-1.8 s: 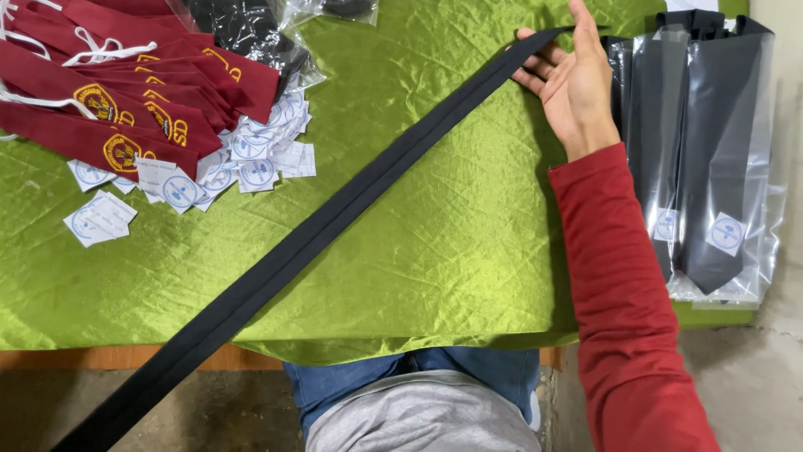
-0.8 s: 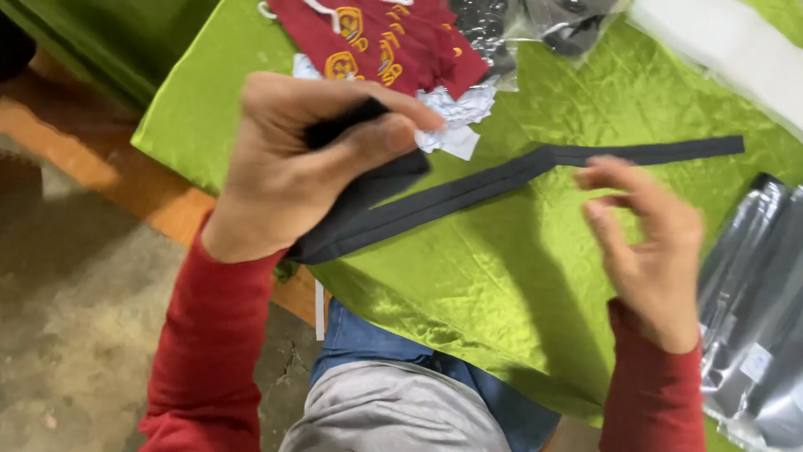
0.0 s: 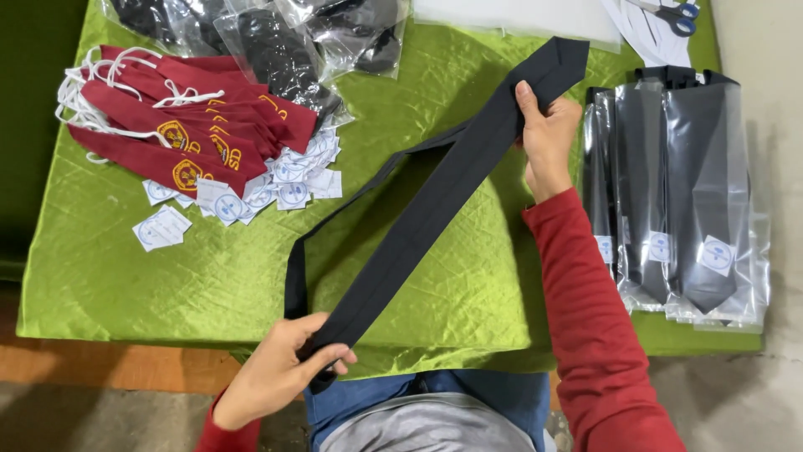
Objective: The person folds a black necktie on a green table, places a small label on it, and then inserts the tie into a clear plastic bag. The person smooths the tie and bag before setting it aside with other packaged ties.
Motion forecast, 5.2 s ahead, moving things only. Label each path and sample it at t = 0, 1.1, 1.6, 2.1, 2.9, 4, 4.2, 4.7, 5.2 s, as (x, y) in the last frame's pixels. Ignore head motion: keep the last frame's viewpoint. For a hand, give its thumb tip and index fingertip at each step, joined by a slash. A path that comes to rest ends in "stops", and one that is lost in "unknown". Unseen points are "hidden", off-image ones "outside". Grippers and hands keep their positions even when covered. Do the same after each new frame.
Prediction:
black necktie: (420, 226) (401, 242) (398, 247) (396, 242) (366, 249) (373, 264) (371, 259) (350, 251) (323, 254)
left hand: (350, 345)/(356, 341) (274, 327)/(284, 294) (282, 339)/(284, 303) (276, 378)/(261, 326) (255, 381)/(224, 334) (261, 390)/(253, 361) (249, 384)/(242, 378) (212, 378)/(201, 374) (196, 390)/(164, 374)
right hand: (519, 82)/(521, 112) (515, 129)/(559, 94) (501, 144)/(511, 105) (538, 101)/(513, 99) (497, 159)/(492, 120) (445, 205)/(448, 169) (468, 159)/(480, 125) (476, 131)/(480, 120) (432, 137)/(447, 120)

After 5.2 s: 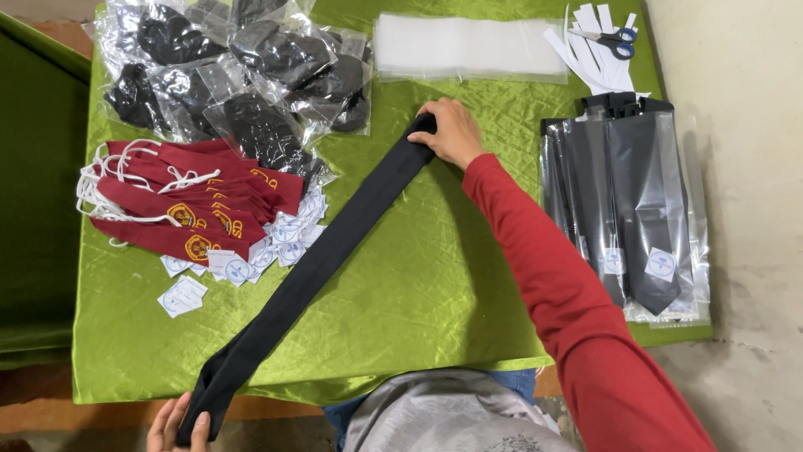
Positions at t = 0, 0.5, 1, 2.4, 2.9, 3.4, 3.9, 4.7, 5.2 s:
black necktie: (314, 267) (353, 255) (378, 254) (355, 258) (387, 241) (366, 251) (349, 255) (377, 248) (376, 247)
left hand: (206, 416)/(172, 403) (217, 407)/(177, 383) (263, 391)/(223, 365) (211, 391)/(165, 384) (261, 387)/(244, 369) (226, 380)/(204, 377) (202, 385)/(229, 383) (233, 366)/(245, 388) (254, 364)/(241, 369)
right hand: (409, 137)/(422, 118) (472, 105)/(484, 97) (487, 114)/(496, 113) (511, 95)/(510, 88) (531, 80)/(530, 79) (487, 119)/(492, 98) (467, 134)/(478, 119) (508, 116)/(521, 115) (501, 122)/(513, 109)

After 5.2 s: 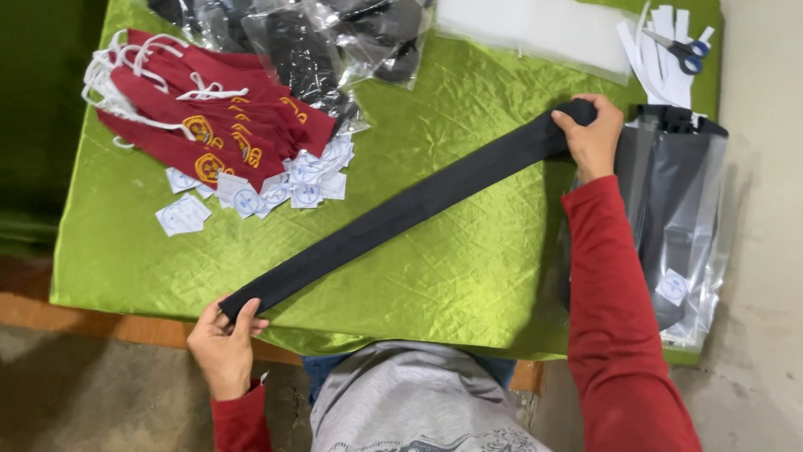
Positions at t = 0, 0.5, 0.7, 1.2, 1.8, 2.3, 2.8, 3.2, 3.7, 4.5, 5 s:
black necktie: (401, 211) (400, 206) (392, 209) (391, 208) (377, 217) (380, 225) (379, 221) (373, 221) (376, 212) (389, 215) (384, 216)
left hand: (254, 300)/(240, 303) (225, 300)/(233, 294) (227, 297)/(236, 310) (230, 295)/(235, 309) (173, 324)/(166, 304) (186, 330)/(193, 319) (205, 308)/(174, 301) (202, 312)/(172, 304) (200, 305)/(184, 297) (238, 320)/(224, 307) (225, 314)/(206, 304)
right hand: (556, 113)/(572, 102) (570, 104)/(583, 88) (550, 112)/(570, 91) (547, 119)/(564, 92) (546, 141)/(555, 131) (553, 146)/(546, 142) (430, 225)/(436, 182) (497, 172)/(515, 138) (523, 154)/(541, 124) (563, 108)/(568, 112) (563, 102)/(563, 104)

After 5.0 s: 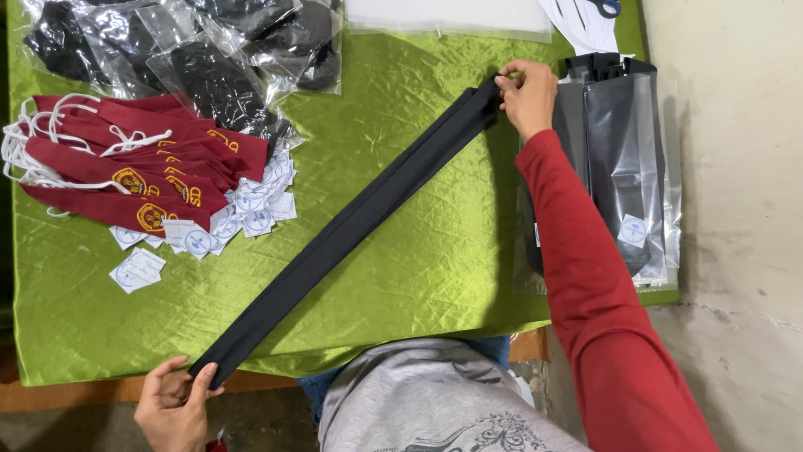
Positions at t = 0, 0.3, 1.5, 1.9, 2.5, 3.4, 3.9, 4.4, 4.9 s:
black necktie: (345, 232) (342, 231) (349, 243) (336, 245) (327, 246) (326, 249) (325, 246) (332, 244) (336, 244)
left hand: (209, 366)/(187, 361) (209, 368)/(198, 347) (226, 387)/(222, 394) (201, 382)/(187, 391) (201, 377)/(186, 390) (196, 381)/(178, 382) (198, 377)/(178, 372) (210, 384)/(193, 371) (221, 392)/(204, 377)
right hand: (496, 78)/(497, 80) (497, 77)/(498, 79) (493, 72)/(495, 77) (489, 74)/(489, 79) (486, 72)/(488, 74) (480, 71)/(488, 72) (488, 71)/(494, 75) (493, 62)/(495, 66) (497, 65)/(497, 56)

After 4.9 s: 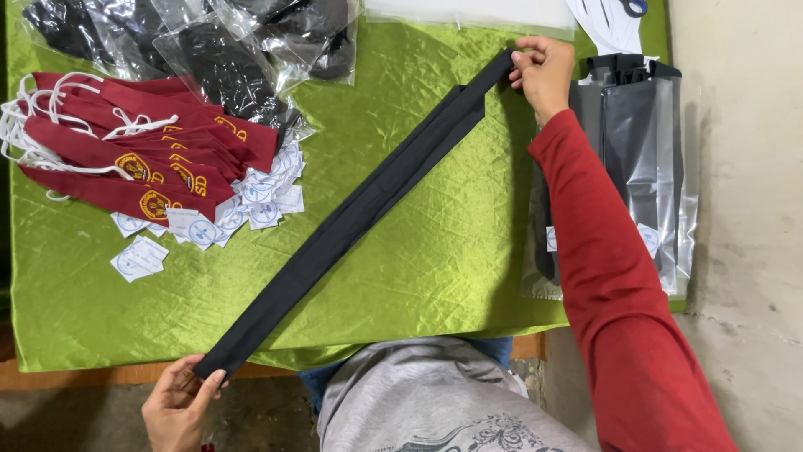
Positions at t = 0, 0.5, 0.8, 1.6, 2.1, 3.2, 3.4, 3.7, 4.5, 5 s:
black necktie: (341, 230) (340, 233) (340, 234) (344, 227) (333, 227) (328, 228) (325, 229) (323, 220) (333, 219) (335, 218)
left hand: (221, 374)/(203, 358) (218, 370)/(214, 372) (210, 366)/(203, 357) (190, 355)/(170, 347) (515, 182)/(480, 127) (508, 134)/(467, 100) (493, 131)/(475, 100) (460, 174)/(466, 167) (385, 190)/(396, 158) (394, 194)/(401, 163)
right hand: (514, 54)/(514, 45) (519, 50)/(515, 50) (521, 49)/(516, 49) (499, 57)/(519, 54) (495, 51)/(517, 42) (507, 40)/(516, 44) (510, 40)/(516, 44) (486, 54)/(497, 57) (407, 147)/(408, 146) (463, 104)/(466, 96)

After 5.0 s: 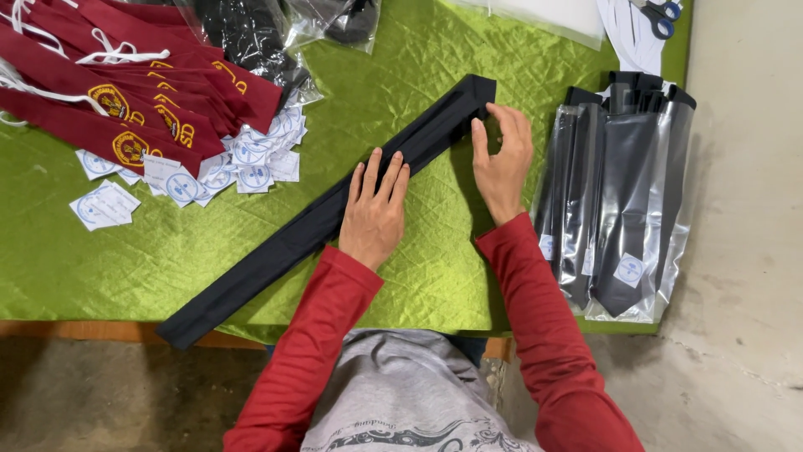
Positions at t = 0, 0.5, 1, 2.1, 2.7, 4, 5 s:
left hand: (394, 196)/(406, 167) (394, 196)/(407, 167) (394, 200)/(419, 162) (399, 199)/(413, 157) (400, 196)/(410, 157) (206, 293)/(163, 291) (89, 388)/(43, 393)
right hand: (479, 119)/(484, 110) (470, 101)/(476, 105) (471, 99)/(478, 95) (443, 141)/(444, 112) (450, 134)/(453, 108) (461, 134)/(471, 105) (291, 293)/(286, 247)

